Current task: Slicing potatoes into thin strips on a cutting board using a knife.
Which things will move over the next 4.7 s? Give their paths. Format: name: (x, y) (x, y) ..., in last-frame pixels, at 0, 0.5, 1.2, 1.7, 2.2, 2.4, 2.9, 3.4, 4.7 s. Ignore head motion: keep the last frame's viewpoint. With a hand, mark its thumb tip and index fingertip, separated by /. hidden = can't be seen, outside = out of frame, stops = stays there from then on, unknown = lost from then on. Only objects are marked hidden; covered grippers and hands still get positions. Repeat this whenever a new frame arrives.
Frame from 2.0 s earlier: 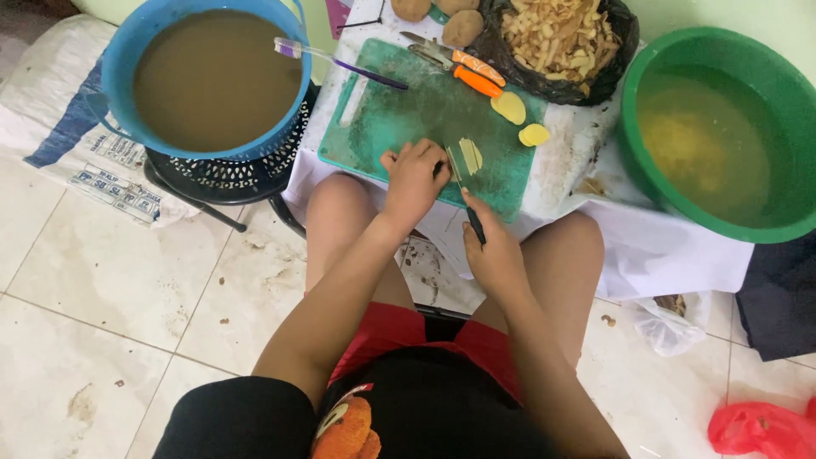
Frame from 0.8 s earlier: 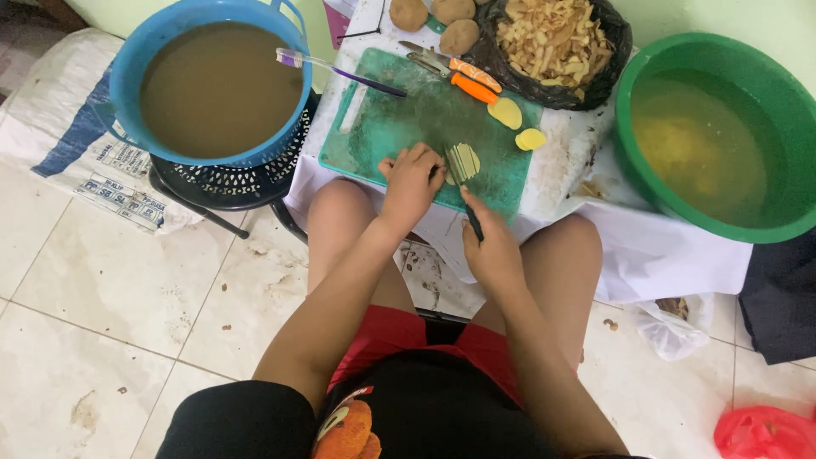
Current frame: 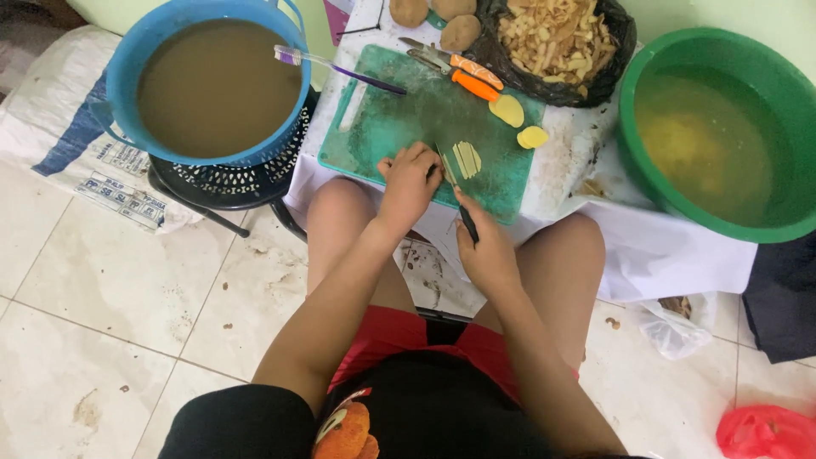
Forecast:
black-handled kitchen knife: (458, 194) (463, 195) (461, 199) (460, 196) (466, 198) (460, 196) (456, 193) (497, 193) (517, 200)
right hand: (460, 222)/(457, 192) (465, 221)/(463, 190) (461, 222)/(460, 193) (461, 222)/(461, 194) (466, 226)/(464, 194) (466, 223)/(463, 190) (457, 220)/(455, 188) (502, 212)/(501, 182) (528, 198)/(513, 188)

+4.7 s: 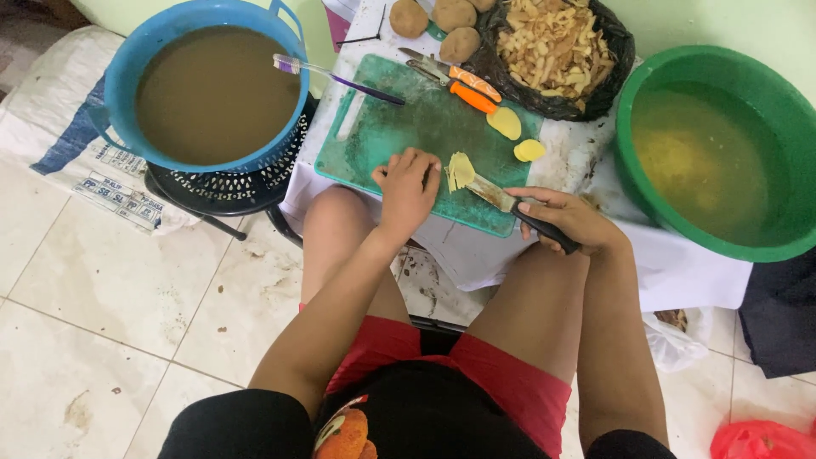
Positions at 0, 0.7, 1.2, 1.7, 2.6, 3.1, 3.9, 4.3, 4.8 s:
black-handled kitchen knife: (515, 207) (526, 210) (525, 220) (601, 200) (737, 167) (589, 166) (560, 181) (510, 205) (492, 211)
potato slice cut into strips: (460, 171) (469, 178) (467, 189) (557, 130) hidden hidden hidden hidden hidden
round potato slice, later strips: (532, 149) (532, 149) (532, 149) (532, 149) (532, 149) (532, 149) (502, 131) (469, 130) (458, 129)
small potato slice: (520, 154) (520, 154) (520, 154) (520, 154) (520, 154) (520, 154) (505, 147) (486, 147) (508, 145)
left hand: (439, 164)/(439, 168) (451, 187)/(442, 184) (455, 188)/(447, 191) (443, 175)/(446, 169) (445, 172)/(442, 168) (526, 165)/(523, 145) (498, 131)/(494, 132) (466, 140)/(462, 132) (455, 132)/(450, 129)
right hand: (525, 204)/(511, 194) (537, 210)/(520, 196) (535, 218)/(518, 205) (620, 200)/(602, 173) (741, 193)/(755, 175) (593, 189)/(599, 170) (567, 206)/(572, 194) (513, 231)/(519, 218) (498, 236)/(502, 222)

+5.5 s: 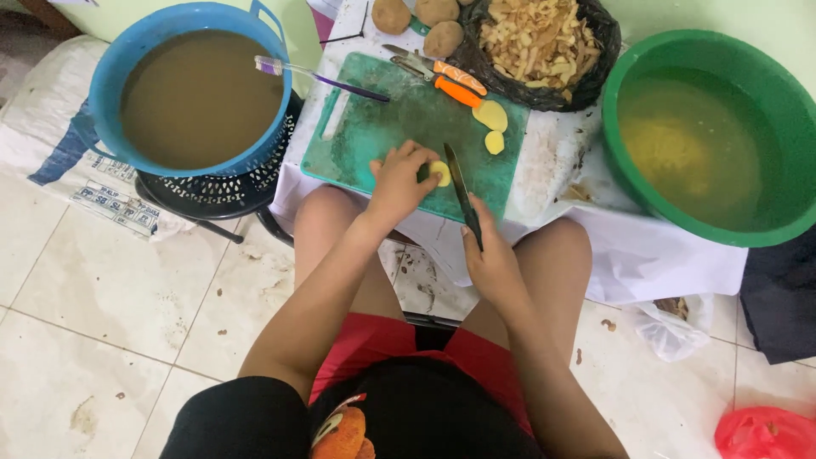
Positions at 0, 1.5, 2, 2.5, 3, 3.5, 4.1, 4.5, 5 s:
left hand: (436, 177)/(437, 162) (441, 177)/(438, 176) stops
right hand: (470, 227)/(472, 194) (463, 233)/(458, 193) (458, 224)/(454, 187) (463, 234)/(459, 196) stops

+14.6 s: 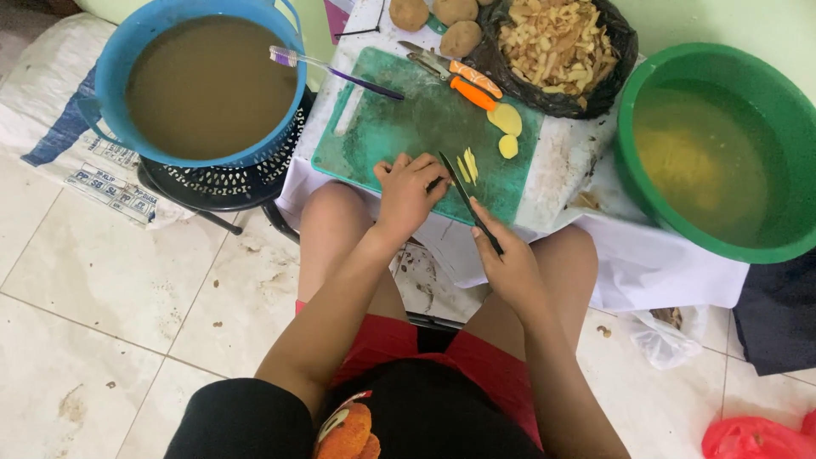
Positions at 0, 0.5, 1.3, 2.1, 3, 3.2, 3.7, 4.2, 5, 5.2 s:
black-handled kitchen knife: (471, 205) (472, 207) (469, 202) (483, 209) (538, 216) (522, 216) (510, 214) (677, 208) (703, 190) (665, 178)
round potato slice, later strips: (467, 167) (467, 167) (465, 168) (465, 165) (466, 165) (469, 167) (469, 168) (653, 130) hidden hidden
left hand: (449, 178)/(446, 179) (447, 175)/(446, 178) (448, 173)/(445, 177) (454, 192)/(467, 194) (459, 171)/(459, 152) (461, 172)/(462, 164) (462, 171)/(465, 169) (635, 133)/(638, 129) (521, 144)/(520, 129) (508, 160)/(508, 133)
right hand: (477, 227)/(470, 197) (476, 231)/(469, 197) (474, 232)/(468, 198) (488, 229)/(484, 211) (553, 222)/(545, 207) (538, 225)/(528, 210) (522, 221)/(514, 208) (703, 224)/(691, 200) (701, 213)/(710, 190) (663, 205)/(674, 181)

